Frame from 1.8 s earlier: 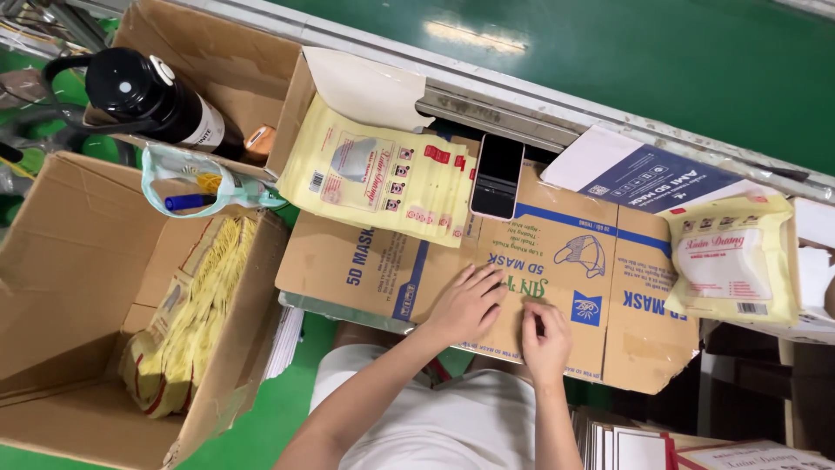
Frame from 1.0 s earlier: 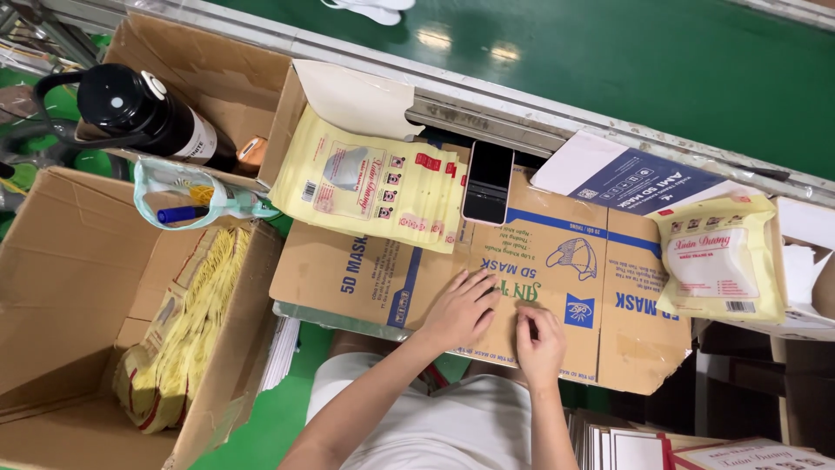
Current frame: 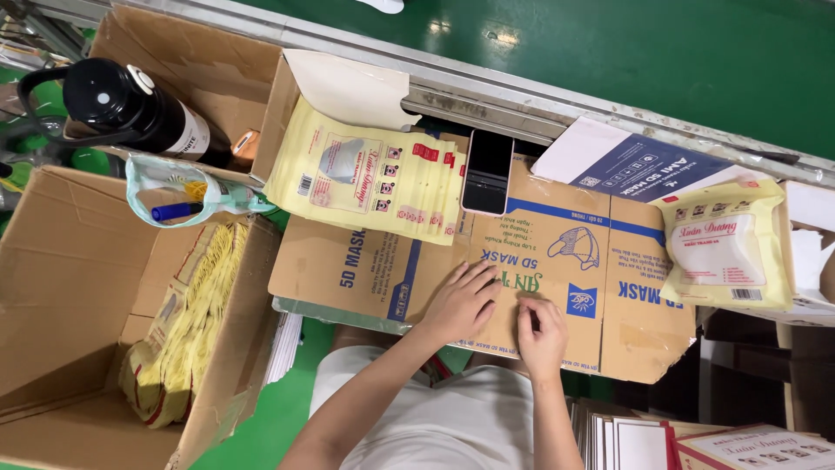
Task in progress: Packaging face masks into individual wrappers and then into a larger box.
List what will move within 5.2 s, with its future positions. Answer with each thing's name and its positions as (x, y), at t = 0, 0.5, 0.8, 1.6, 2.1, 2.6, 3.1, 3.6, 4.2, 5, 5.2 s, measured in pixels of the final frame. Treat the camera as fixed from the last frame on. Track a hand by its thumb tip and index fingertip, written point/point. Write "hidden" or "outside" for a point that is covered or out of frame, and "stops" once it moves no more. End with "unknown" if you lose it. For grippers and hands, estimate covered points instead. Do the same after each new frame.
stack of white face masks: (382, 4) (382, 4) (382, 4) (382, 4) (382, 4) outside outside (436, 222) (500, 300) (494, 273) (483, 264)
right hand: (524, 308)/(524, 302) (527, 308)/(526, 302) (526, 308)/(526, 303) (525, 300)/(526, 293) (499, 260)/(498, 255) (502, 264)/(500, 259) (499, 267)/(501, 252) (508, 308)/(514, 299) (498, 338)/(524, 292) (474, 321)/(521, 267) (503, 303)/(539, 273)

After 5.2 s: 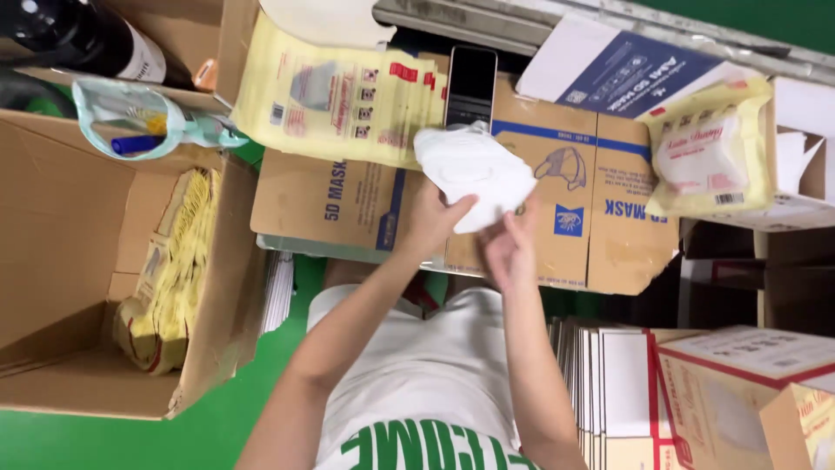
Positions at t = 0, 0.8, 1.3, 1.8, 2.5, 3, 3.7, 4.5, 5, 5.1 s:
stack of white face masks: (475, 175) (526, 197) (512, 208) (534, 222) (528, 268) hidden hidden hidden hidden hidden
yellow printed mask pouch: (313, 94) (317, 88) (457, 135) (505, 166) (468, 249) (457, 276) (454, 264) (674, 133) (698, 132) (698, 132)
left hand: (477, 200)/(461, 169) (377, 97)/(373, 102) (465, 180)/(464, 172) (489, 203)/(485, 190) (487, 256)/(473, 238) (474, 266)/(458, 255) (462, 238)/(461, 233) (447, 223)/(450, 213) (448, 191)/(452, 184) (436, 145)/(439, 134)
right hand: (498, 210)/(531, 180) (528, 214)/(542, 200) (510, 215)/(521, 202) (536, 229)/(561, 211) (512, 281)/(531, 232) (491, 290)/(485, 271) (502, 272)/(503, 260) (673, 168)/(716, 129) (511, 197)/(521, 172) (491, 213)/(499, 196)

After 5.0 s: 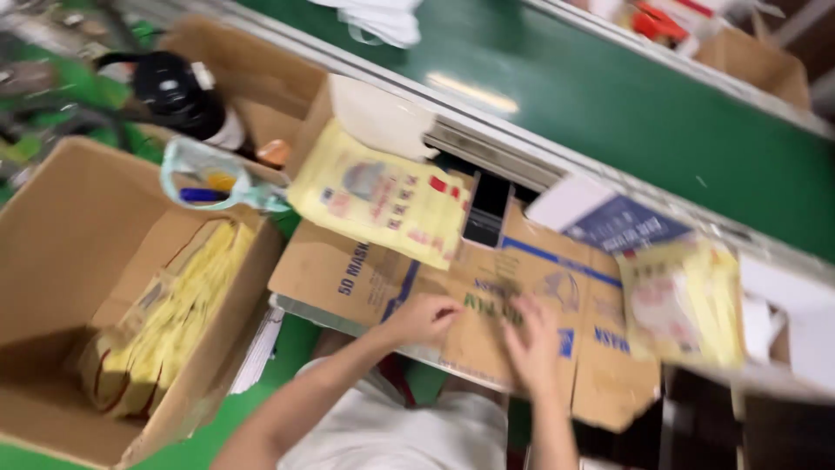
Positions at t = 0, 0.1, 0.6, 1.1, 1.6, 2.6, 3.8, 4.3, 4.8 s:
stack of white face masks: (378, 17) (378, 17) (374, 13) (571, 279) (517, 310) (500, 320) (515, 325) (503, 329) (534, 344)
yellow printed mask pouch: (360, 189) (360, 189) (360, 189) (360, 189) (360, 189) (360, 189) (353, 201) (462, 265) (499, 283)
left hand: (452, 314)/(456, 307) (446, 273)/(449, 264) (402, 66)/(372, 13) (531, 314)/(539, 272) (507, 351)/(507, 281) (486, 352)/(486, 292) (405, 219)/(400, 217) (470, 311)/(473, 303) (484, 321)/(482, 315)
right hand: (508, 326)/(517, 305) (488, 339)/(497, 324) (498, 329)/(498, 321) (529, 313)/(561, 289) (493, 336)/(522, 306) (486, 351)/(541, 304) (521, 347)/(528, 337) (509, 339)/(517, 327) (528, 345)/(551, 332)

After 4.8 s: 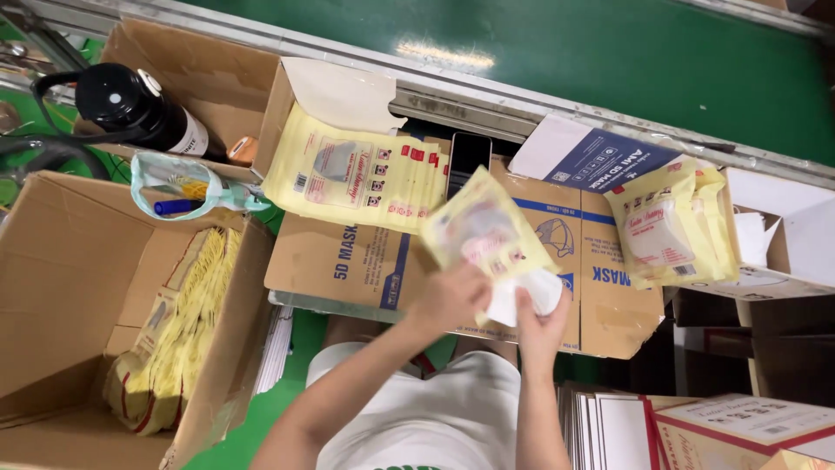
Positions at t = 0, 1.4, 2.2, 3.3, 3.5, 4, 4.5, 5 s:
stack of white face masks: hidden (346, 21) hidden outside (556, 139) (530, 274) (513, 269) (500, 282)
yellow printed mask pouch: (485, 238) (452, 319) (491, 297) (587, 271) stops
left hand: (474, 276)/(472, 270) (465, 280)/(467, 278) (467, 283)/(462, 276) (407, 12)/outside (526, 188)/(544, 158) (515, 309)/(510, 228) (498, 296)/(496, 248) (415, 219)/(413, 206)
right hand: (519, 294)/(540, 279) (500, 326)/(500, 317) (512, 321)/(536, 283) (533, 273)/(534, 260) (526, 260)/(562, 229) (513, 305)/(549, 260) (495, 303)/(539, 261) (512, 309)/(524, 295)

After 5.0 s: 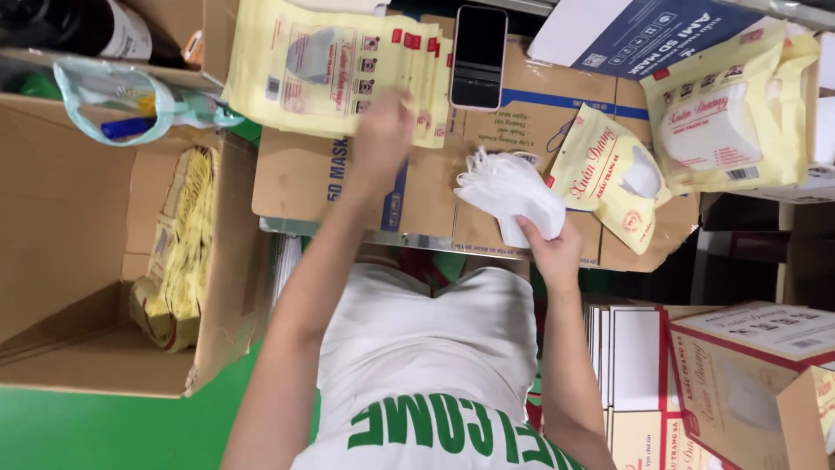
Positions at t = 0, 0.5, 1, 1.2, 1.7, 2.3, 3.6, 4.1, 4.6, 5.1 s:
stack of white face masks: (511, 193) (502, 203) (536, 200) (526, 196) (556, 220) (520, 253) hidden hidden hidden hidden
yellow printed mask pouch: (611, 176) (611, 176) (611, 176) (611, 176) (611, 176) (611, 176) (611, 176) (603, 188) (672, 120) (668, 127)
yellow printed mask pouch: (308, 65) (312, 71) (475, 122) (462, 133) (492, 169) (455, 252) (485, 249) (721, 150) (734, 108) (723, 119)
left hand: (413, 120)/(409, 103) (380, 85)/(371, 83) (475, 179)/(481, 160) (471, 183)/(473, 168) (517, 240)/(513, 227) (491, 245)/(478, 226) (501, 227)/(502, 218) (578, 212)/(574, 221) (683, 118)/(683, 103) (661, 134)/(670, 76)
right hand: (525, 222)/(539, 205) (515, 226)/(522, 213) (527, 207)/(541, 193) (527, 211)/(543, 189) (549, 216)/(582, 202) (530, 259)/(529, 236) (528, 247)/(535, 232) (735, 212)/(756, 199) (739, 147)/(772, 131) (676, 188)/(768, 184)

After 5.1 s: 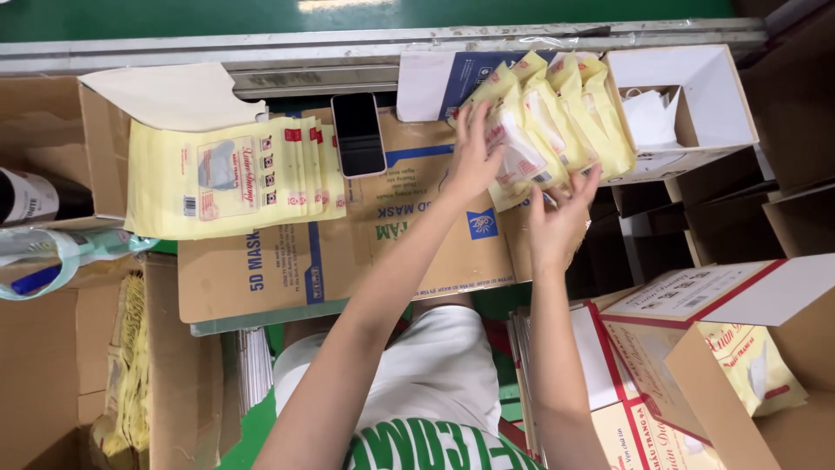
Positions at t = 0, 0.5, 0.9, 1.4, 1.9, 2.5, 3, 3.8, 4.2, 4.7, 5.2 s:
stack of white face masks: hidden hidden hidden outside outside outside (284, 153) (294, 293) (307, 287) (343, 269) (346, 272)
yellow printed mask pouch: (217, 176) (217, 176) (217, 176) (217, 176) (217, 176) (217, 176) (217, 176) (217, 176) (217, 176) (217, 176) (186, 178)
left hand: (501, 148)/(487, 102) (395, 214)/(388, 189) (377, 234)/(377, 224) (371, 240)/(372, 233) (376, 228)/(377, 220) outside (373, 200)/(374, 144) (405, 276)/(373, 208) (390, 279)/(366, 233) (352, 239)/(352, 232) (254, 170)/(249, 163)
right hand: (528, 190)/(594, 166) (453, 217)/(463, 195) (394, 249)/(395, 241) (394, 251)/(394, 244) (399, 246)/(399, 239) (389, 238)/(387, 231) (394, 226)/(419, 181) (381, 287)/(421, 213) (385, 286)/(425, 218) (429, 260)/(440, 237) (437, 257)/(444, 241)

